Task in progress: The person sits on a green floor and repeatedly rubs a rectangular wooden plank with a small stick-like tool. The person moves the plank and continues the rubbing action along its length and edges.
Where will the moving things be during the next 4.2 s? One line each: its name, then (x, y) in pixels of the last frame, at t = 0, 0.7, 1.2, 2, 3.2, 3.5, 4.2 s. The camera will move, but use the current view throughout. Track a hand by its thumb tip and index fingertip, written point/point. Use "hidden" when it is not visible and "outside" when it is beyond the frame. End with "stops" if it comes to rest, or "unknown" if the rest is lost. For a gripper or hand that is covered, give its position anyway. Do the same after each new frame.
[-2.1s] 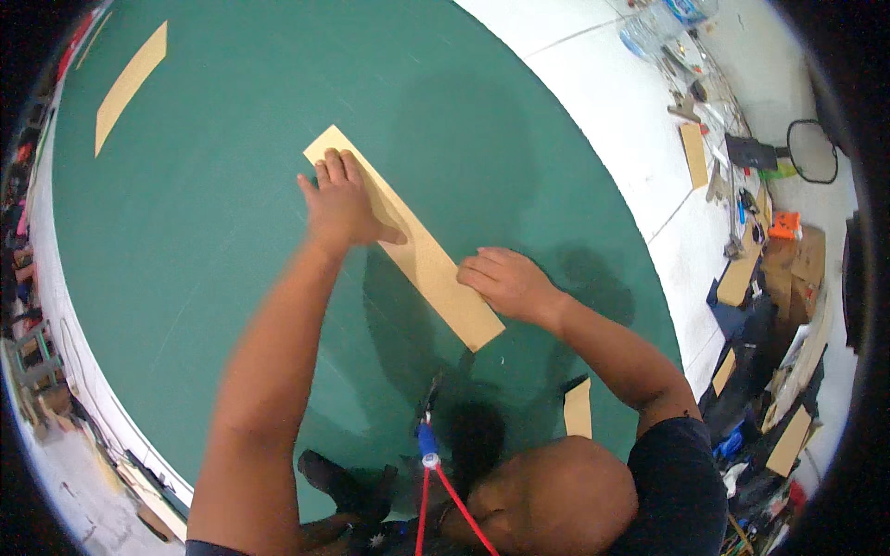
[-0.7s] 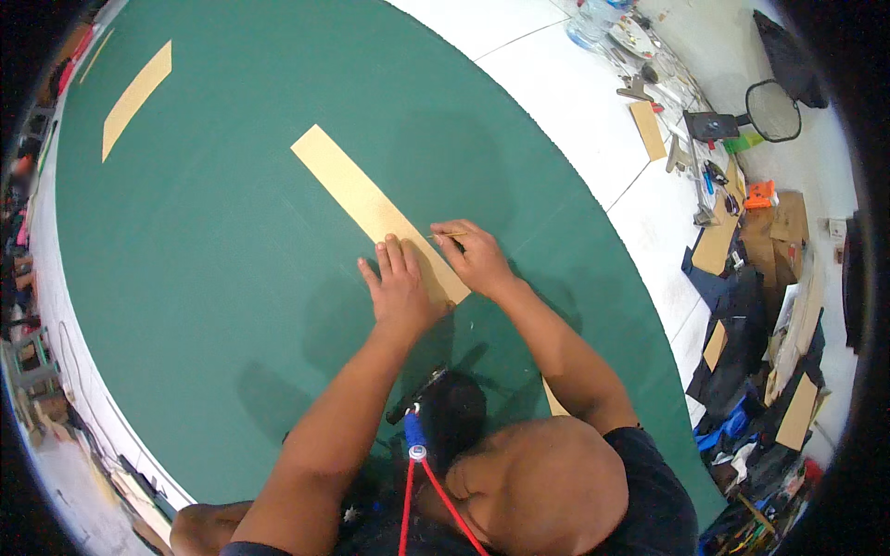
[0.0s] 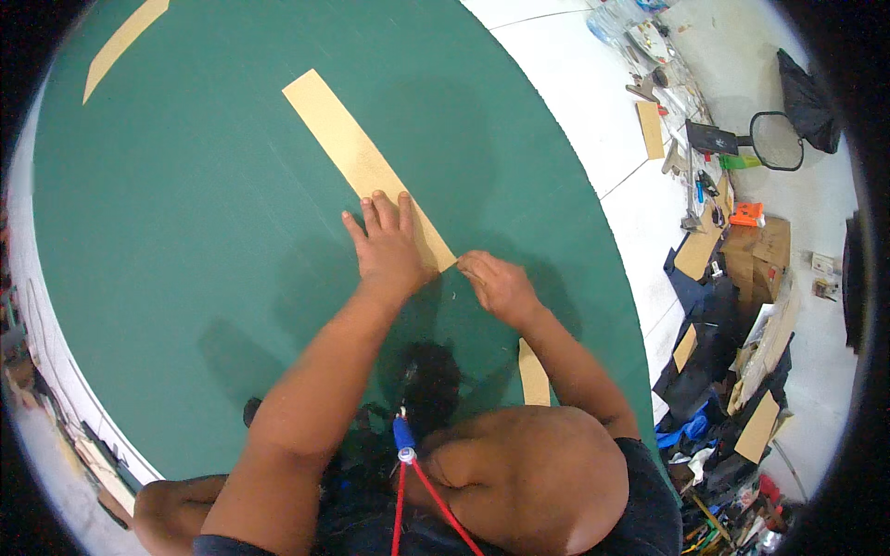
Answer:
long rectangular tan plank: (371, 171) (375, 170) (370, 170) (331, 213) (363, 173) (374, 171) (398, 157)
thin stick-like marking tool: (460, 263) (422, 203) (471, 198) (432, 221) (515, 205) (625, 205) (560, 276)
left hand: (433, 270)/(400, 192) (434, 274)/(405, 193) (424, 264)/(394, 204) (315, 259)/(303, 228) (252, 190)/(248, 160) (329, 157)/(318, 109) (368, 144)/(345, 95)
right hand: (470, 277)/(460, 264) (433, 213)/(426, 200) (470, 202)/(464, 192) (427, 252)/(422, 228) (519, 239)/(510, 222) (603, 233)/(603, 233) (540, 300)/(550, 302)

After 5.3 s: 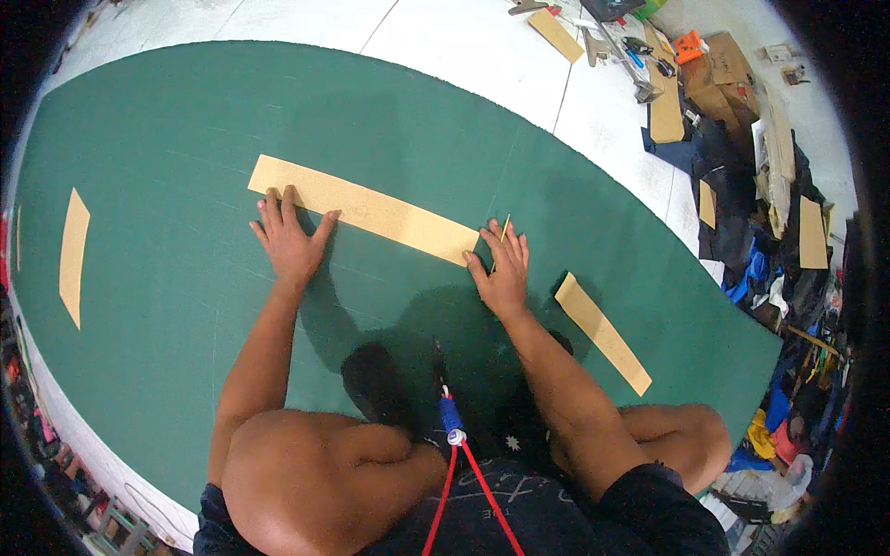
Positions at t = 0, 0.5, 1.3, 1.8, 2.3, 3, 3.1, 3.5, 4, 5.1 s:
thin stick-like marking tool: (502, 236) (507, 238) (514, 239) (515, 239) (516, 238) (507, 238) (509, 239) (506, 240) (512, 233) (303, 145)
left hand: (334, 215)/(285, 187) (334, 215)/(288, 188) (327, 203)/(284, 184) (327, 205)/(283, 185) (327, 204)/(282, 184) (315, 206)/(273, 186) (317, 205)/(275, 185) (324, 212)/(272, 187) (327, 212)/(270, 178) (353, 211)/(288, 166)

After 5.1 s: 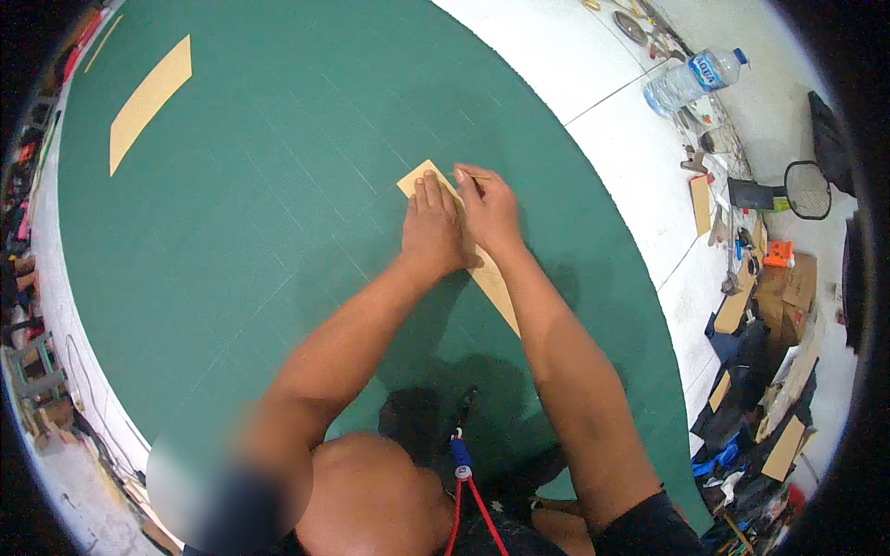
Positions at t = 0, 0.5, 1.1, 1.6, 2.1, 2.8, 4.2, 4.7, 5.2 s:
long rectangular tan plank: (477, 254) (472, 254) (482, 256) (476, 260) (473, 267) (475, 267) (526, 256) (521, 245) (517, 237)
thin stick-like marking tool: (470, 175) (451, 165) (509, 259) (551, 326) (560, 350) (561, 353) (541, 341) (581, 328) (581, 321)
left hand: (472, 260)/(438, 179) (477, 253)/(448, 175) (472, 259)/(439, 179) (462, 255)/(440, 175) (450, 250)/(433, 169) (453, 250)/(430, 170) (508, 243)/(501, 203) (502, 228)/(474, 187) (488, 216)/(460, 170)
right hand: (460, 173)/(462, 166) (442, 163)/(442, 157) (503, 255)/(505, 245) (546, 322)/(547, 314) (559, 344)/(556, 339) (556, 346)/(558, 343) (535, 358)/(531, 341) (555, 340)/(566, 326) (562, 334)/(568, 319)

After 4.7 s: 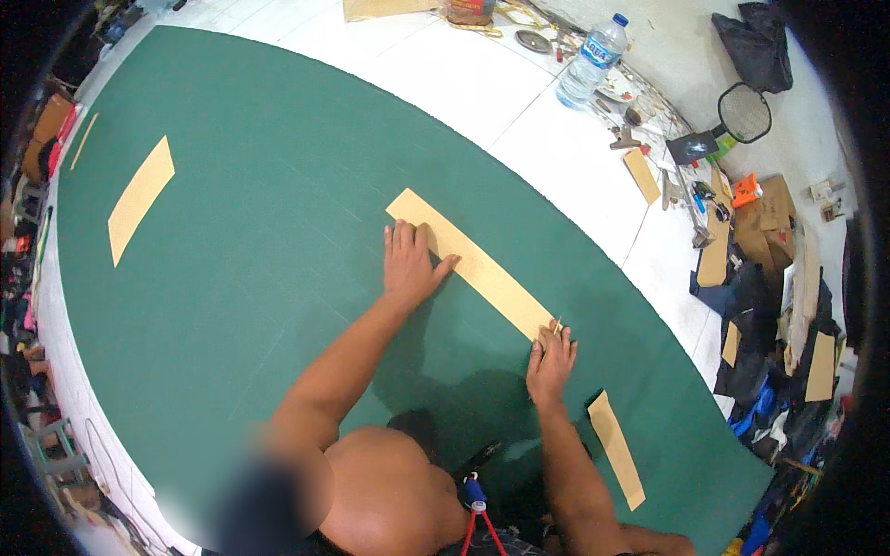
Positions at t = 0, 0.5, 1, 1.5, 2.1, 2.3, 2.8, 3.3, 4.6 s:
thin stick-like marking tool: (558, 327) (556, 320) (556, 321) (570, 335) (572, 332) (573, 331) (573, 332) (574, 332) (580, 334)
left hand: (455, 255)/(423, 227) (440, 248)/(408, 216) (440, 249)/(407, 218) (450, 257)/(409, 219) (437, 258)/(398, 218) (436, 258)/(398, 216) (438, 259)/(398, 217) (438, 259)/(400, 217) (448, 263)/(405, 219)
right hand: (536, 345)/(543, 329) (540, 337)/(543, 322) (542, 338)/(544, 322) (552, 337)/(563, 322) (544, 331)/(569, 320) (544, 331)/(569, 320) unknown

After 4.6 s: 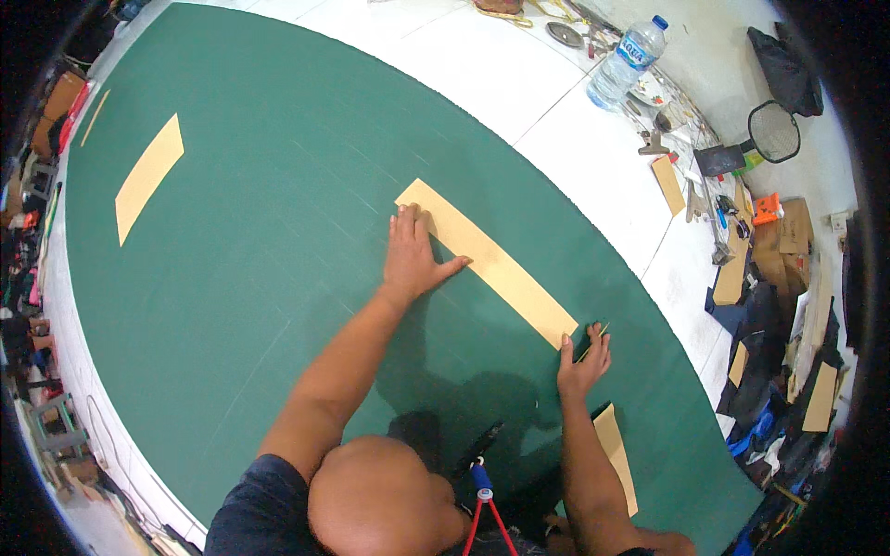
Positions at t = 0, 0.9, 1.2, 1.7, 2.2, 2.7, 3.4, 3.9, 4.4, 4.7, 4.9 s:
thin stick-like marking tool: (594, 342) (589, 345) (601, 332) (453, 190) (440, 180) (485, 233) (556, 302) (581, 336) (579, 337) (581, 333) (597, 346)
left hand: (465, 260)/(423, 210) (475, 272)/(430, 205) (473, 270)/(431, 200) (474, 267)/(438, 200) (472, 249)/(446, 200) (472, 267)/(433, 203) (474, 271)/(429, 200) (469, 269)/(427, 199) (465, 269)/(423, 199) (469, 268)/(424, 199) (467, 263)/(446, 205)
right hand: (566, 339)/(591, 327) (559, 342)/(588, 332) (586, 314)/(603, 307) (450, 189)/(450, 186) (432, 181)/(432, 177) (479, 230)/(480, 224) (545, 293)/(545, 291) (575, 324)/(570, 320) (578, 329)/(576, 328) (583, 330)/(580, 326) (600, 346)/(593, 341)

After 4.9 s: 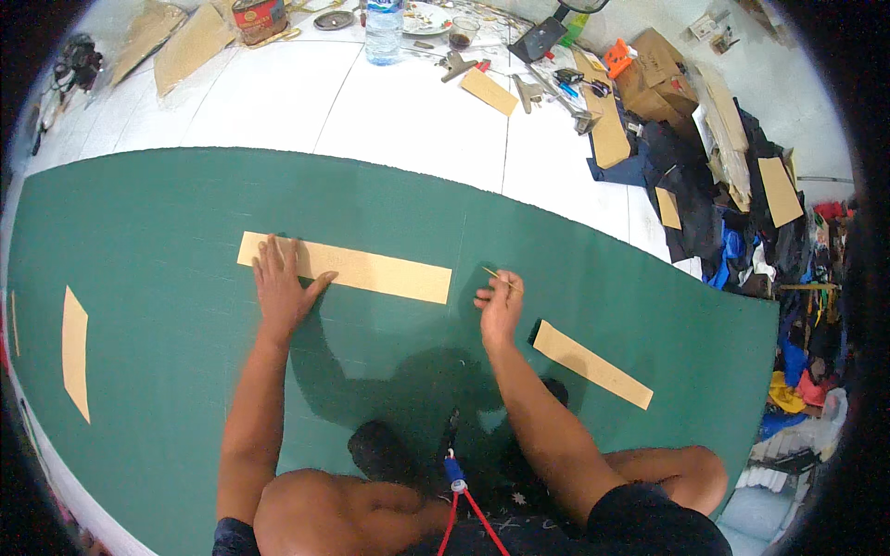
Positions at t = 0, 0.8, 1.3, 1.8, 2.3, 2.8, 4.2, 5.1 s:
long rectangular tan plank: (343, 267) (376, 231) (357, 232) (357, 231) (353, 232) (356, 234) stops
thin stick-like marking tool: (496, 277) (442, 306) (474, 252) (478, 251) (476, 254) (498, 257) (505, 253) (508, 251)
left hand: (331, 277)/(287, 239) (372, 251)/(357, 227) (323, 236)/(294, 224) (320, 237)/(283, 222) (319, 238)/(281, 224) (314, 239)/(277, 223) (320, 237)/(280, 222) (323, 235)/(283, 222)
right hand: (498, 275)/(491, 274) (431, 320)/(428, 313) (453, 267)/(454, 255) (457, 262)/(458, 249) (457, 262)/(459, 248) (469, 261)/(484, 247) (468, 258)/(492, 242) (473, 258)/(495, 239)

